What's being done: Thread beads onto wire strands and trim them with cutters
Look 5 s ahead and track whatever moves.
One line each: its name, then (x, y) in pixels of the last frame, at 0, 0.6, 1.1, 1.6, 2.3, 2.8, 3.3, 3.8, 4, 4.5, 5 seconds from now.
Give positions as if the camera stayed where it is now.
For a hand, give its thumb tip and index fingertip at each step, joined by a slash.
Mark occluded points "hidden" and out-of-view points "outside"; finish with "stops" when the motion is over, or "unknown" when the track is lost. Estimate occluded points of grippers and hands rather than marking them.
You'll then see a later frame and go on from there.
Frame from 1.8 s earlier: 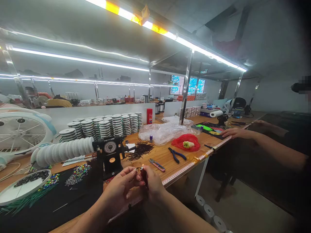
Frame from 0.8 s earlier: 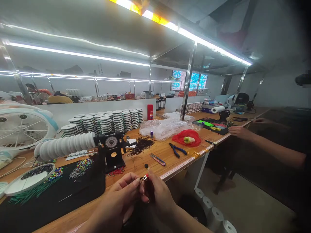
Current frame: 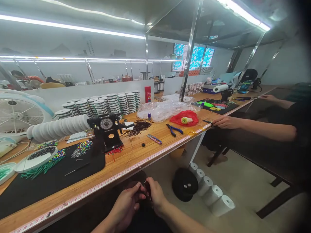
red lighter: (148, 190) (147, 189) (147, 189) (148, 190) (160, 131) (162, 133) stops
dark cord with green beads: (142, 186) (142, 185) (142, 185) (142, 187) (130, 195) (101, 203) (26, 216) (64, 162) (67, 166) (74, 174) (88, 179)
left hand: (142, 182)/(143, 190) (144, 183)/(145, 190) (144, 184)/(145, 190) (143, 184)/(143, 189) (127, 192)/(128, 199) unknown
right hand: (147, 177)/(144, 191) (148, 178)/(144, 192) (148, 177)/(144, 191) (148, 177)/(144, 192) (160, 130)/(161, 131) (109, 213)/(111, 226) (112, 168)/(111, 176) (80, 156)/(94, 160) (66, 170)/(95, 173) (89, 151)/(86, 167) (81, 173)/(98, 178)

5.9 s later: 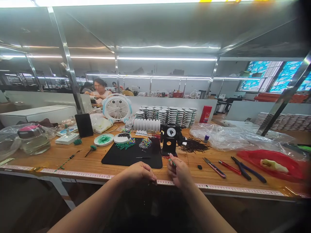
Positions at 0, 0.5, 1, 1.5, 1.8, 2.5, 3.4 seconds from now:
dark cord with green beads: (173, 164) (174, 163) (163, 174) (179, 174) hidden hidden (163, 176)
left hand: (156, 180)/(156, 181) (155, 180)/(155, 181) (163, 178)/(161, 179) (161, 198)/(162, 197) unknown
right hand: (170, 154)/(172, 162) (173, 154)/(174, 160) (160, 166)/(168, 178) (172, 162)/(172, 170) unknown

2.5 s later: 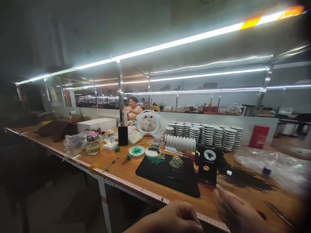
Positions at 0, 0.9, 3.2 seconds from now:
dark cord with green beads: hidden (207, 211) (225, 210)
left hand: outside/(201, 231) outside/(205, 230) outside
right hand: (218, 193)/(224, 203) (204, 197)/(215, 219) (224, 200)/(238, 229)

